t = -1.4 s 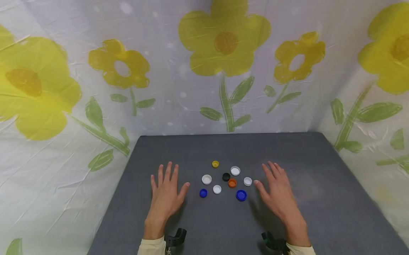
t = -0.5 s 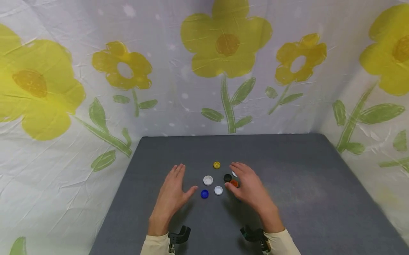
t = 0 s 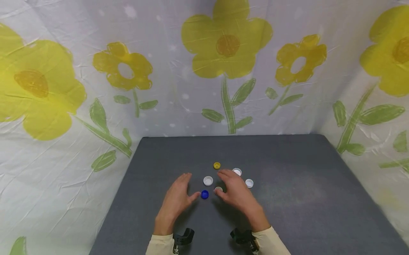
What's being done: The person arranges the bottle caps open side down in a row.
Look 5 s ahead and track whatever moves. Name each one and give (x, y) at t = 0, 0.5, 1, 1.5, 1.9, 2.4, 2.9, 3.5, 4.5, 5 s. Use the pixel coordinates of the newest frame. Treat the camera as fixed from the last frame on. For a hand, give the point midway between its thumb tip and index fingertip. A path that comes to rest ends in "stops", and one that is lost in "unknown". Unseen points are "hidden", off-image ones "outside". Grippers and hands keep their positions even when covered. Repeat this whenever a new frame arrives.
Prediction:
small blue bottle cap: (204, 194) (204, 194) (204, 194) (204, 193) (205, 189) (206, 192) (208, 189) (206, 188) (197, 208) (198, 213)
left hand: (192, 183) (196, 189) (198, 192) (200, 191) (201, 189) (203, 191) (203, 188) (200, 188) (193, 207) (192, 213)
right hand: (212, 181) (206, 188) (204, 193) (203, 192) (204, 189) (204, 191) (206, 189) (204, 188) (195, 206) (196, 212)

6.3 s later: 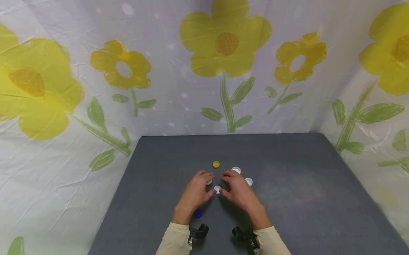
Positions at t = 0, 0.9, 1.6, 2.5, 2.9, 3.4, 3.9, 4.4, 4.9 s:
white bottle cap with green logo: (217, 189) (217, 190) (218, 184) (219, 182) (218, 182) (216, 178) (215, 179) (215, 182) (214, 184)

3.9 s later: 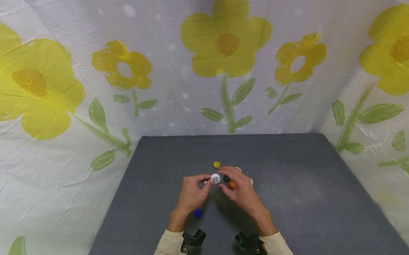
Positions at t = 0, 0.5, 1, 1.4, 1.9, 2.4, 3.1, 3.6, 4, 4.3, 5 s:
white bottle cap with green logo: (215, 178) (216, 182) (214, 184) (212, 189) (212, 198) (211, 204) (211, 209) stops
left hand: (210, 179) (210, 180) (209, 185) (207, 189) (207, 199) (207, 203) (206, 209) (205, 204) (209, 188) (216, 183) (231, 193)
right hand: (215, 179) (213, 182) (212, 185) (209, 190) (209, 198) (208, 202) (208, 208) (209, 207) (217, 193) (227, 186) (240, 189)

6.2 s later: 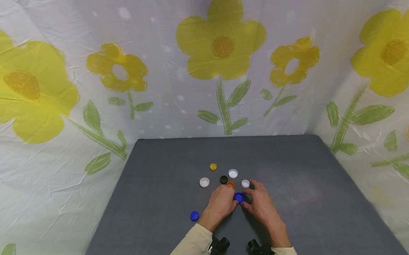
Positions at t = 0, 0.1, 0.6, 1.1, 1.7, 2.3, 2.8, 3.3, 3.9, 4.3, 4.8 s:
large blue bottle cap: (239, 198) (239, 198) (238, 194) (233, 190) (226, 191) (227, 189) (223, 188) (223, 188) (226, 187) (226, 191) (225, 202)
left hand: (231, 199) (231, 199) (230, 196) (228, 192) (219, 191) (221, 189) (217, 188) (216, 189) (218, 186) (220, 191) (219, 202)
right hand: (238, 197) (238, 197) (237, 195) (232, 192) (224, 191) (224, 188) (225, 187) (222, 187) (224, 188) (224, 192) (223, 202)

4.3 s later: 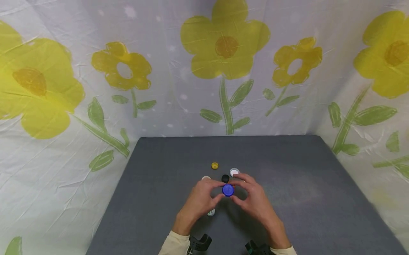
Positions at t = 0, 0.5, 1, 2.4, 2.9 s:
large blue bottle cap: (228, 190) (227, 201) (226, 207) (225, 212) (225, 212)
left hand: (222, 189) (221, 200) (220, 208) (222, 186) (224, 188)
right hand: (226, 190) (225, 200) (224, 207) (230, 185) (231, 184)

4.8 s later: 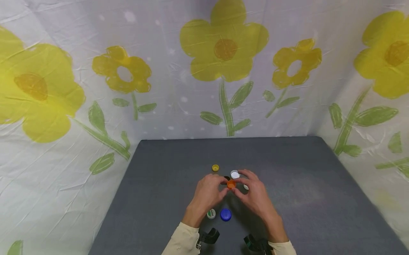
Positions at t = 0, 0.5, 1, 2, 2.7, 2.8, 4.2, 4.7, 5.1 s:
orange bottle cap: (231, 183) (233, 185) (230, 182) (234, 185) (243, 201) (244, 203) (244, 213) stops
left hand: (225, 185) (226, 185) (226, 184) (230, 186) (239, 201) (239, 203) (229, 199) (206, 182) (201, 180)
right hand: (229, 185) (230, 186) (230, 183) (231, 186) (241, 201) (241, 203) (238, 198) (224, 185) (215, 181)

